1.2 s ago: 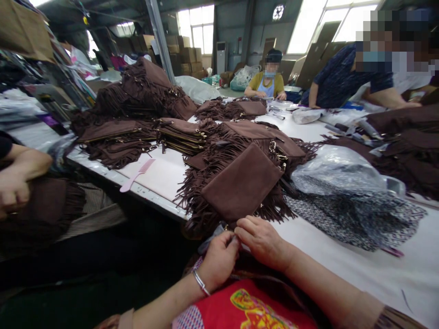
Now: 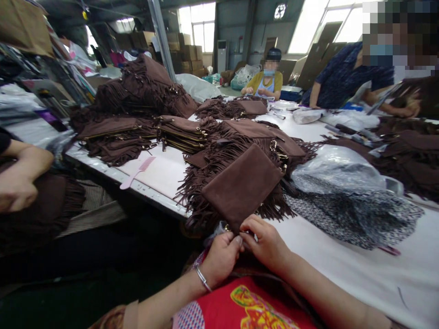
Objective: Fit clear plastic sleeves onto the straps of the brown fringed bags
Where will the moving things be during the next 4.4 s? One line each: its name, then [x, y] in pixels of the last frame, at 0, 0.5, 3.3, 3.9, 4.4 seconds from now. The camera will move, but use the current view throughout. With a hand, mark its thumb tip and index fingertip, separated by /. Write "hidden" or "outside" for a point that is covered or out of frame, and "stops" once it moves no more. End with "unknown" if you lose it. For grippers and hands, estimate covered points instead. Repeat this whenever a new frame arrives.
clear plastic sleeve: [221, 234] [222, 233] [217, 225] [217, 229] [220, 232]
left hand: [243, 237]/[240, 248] [242, 236]/[240, 249] [249, 221]/[247, 230] [249, 231]/[252, 239] [254, 232]/[253, 242]

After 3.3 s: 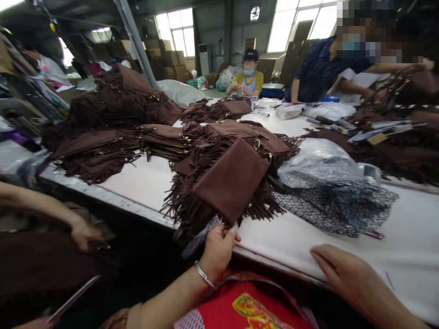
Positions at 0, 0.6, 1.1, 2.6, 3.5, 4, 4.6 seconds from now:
clear plastic sleeve: [204, 235] [205, 240] [208, 243] [215, 248] [220, 249] [217, 245] [216, 247]
left hand: [237, 227]/[236, 236] [237, 238]/[240, 246] [241, 238]/[242, 249] [243, 241]/[244, 251] [250, 245]/[248, 263] [246, 249]/[253, 255] [246, 246]/[244, 255]

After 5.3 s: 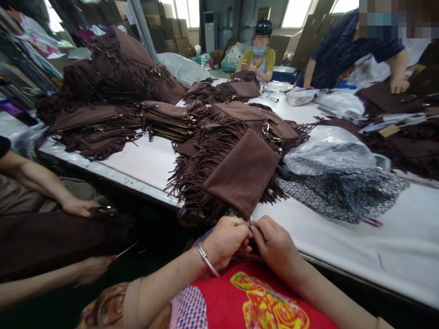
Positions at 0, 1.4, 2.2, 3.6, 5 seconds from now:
clear plastic sleeve: [221, 226] [239, 231] [249, 231] [240, 229] hidden
left hand: [252, 234]/[253, 237] [222, 207]/[230, 209] [251, 235]/[249, 232] [248, 237]/[246, 231] unknown
right hand: [254, 228]/[254, 236] [254, 175]/[250, 167] [268, 189]/[267, 184] [252, 213]/[254, 219] unknown

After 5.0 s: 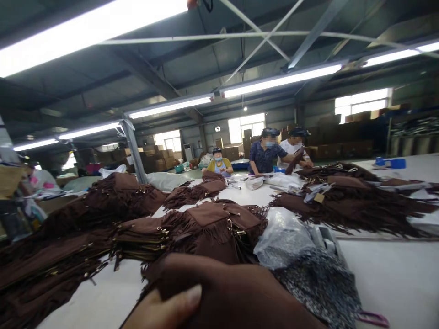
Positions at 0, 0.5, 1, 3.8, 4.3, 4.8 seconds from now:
brown fringed bag with strap: hidden [228, 214] [221, 213] [238, 217] stops
brown fringed bag with strap: hidden [211, 271] [211, 271] [200, 260] stops

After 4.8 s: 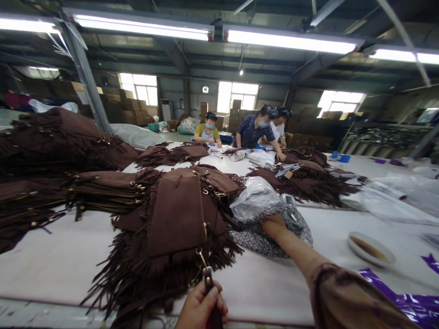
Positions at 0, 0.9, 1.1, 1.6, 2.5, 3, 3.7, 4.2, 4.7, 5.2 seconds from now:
clear plastic sleeve: hidden [238, 310] [246, 318] outside outside outside outside [245, 321] [241, 320] [233, 321]
left hand: [219, 288]/[219, 291] [230, 304]/[226, 311] outside [227, 293]/[228, 295] [226, 311]/[230, 308] [225, 306]/[230, 301] [203, 259]/[208, 267] [214, 267]/[214, 268] [219, 268]/[216, 269] [211, 278]/[213, 282]
right hand: [262, 220]/[259, 222] [236, 290]/[241, 306] [241, 299]/[248, 311] [243, 325]/outside outside outside/[228, 317] [234, 326]/[232, 302] [233, 290]/[232, 270] [227, 290]/[227, 303] [215, 277]/[213, 281]

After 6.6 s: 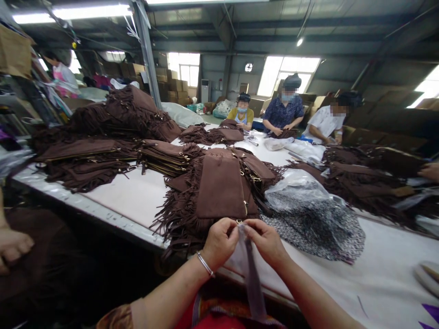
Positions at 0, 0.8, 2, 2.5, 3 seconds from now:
clear plastic sleeve: [252, 271] [240, 270] [240, 246] [236, 246] [240, 245]
left hand: [238, 228]/[241, 231] [251, 247]/[248, 256] [242, 258]/[242, 263] [226, 260]/[233, 261] [238, 262]/[239, 266]
right hand: [245, 227]/[242, 225] [248, 219]/[250, 224] [254, 227]/[253, 226] [244, 236]/[241, 239] [244, 229]/[249, 233]

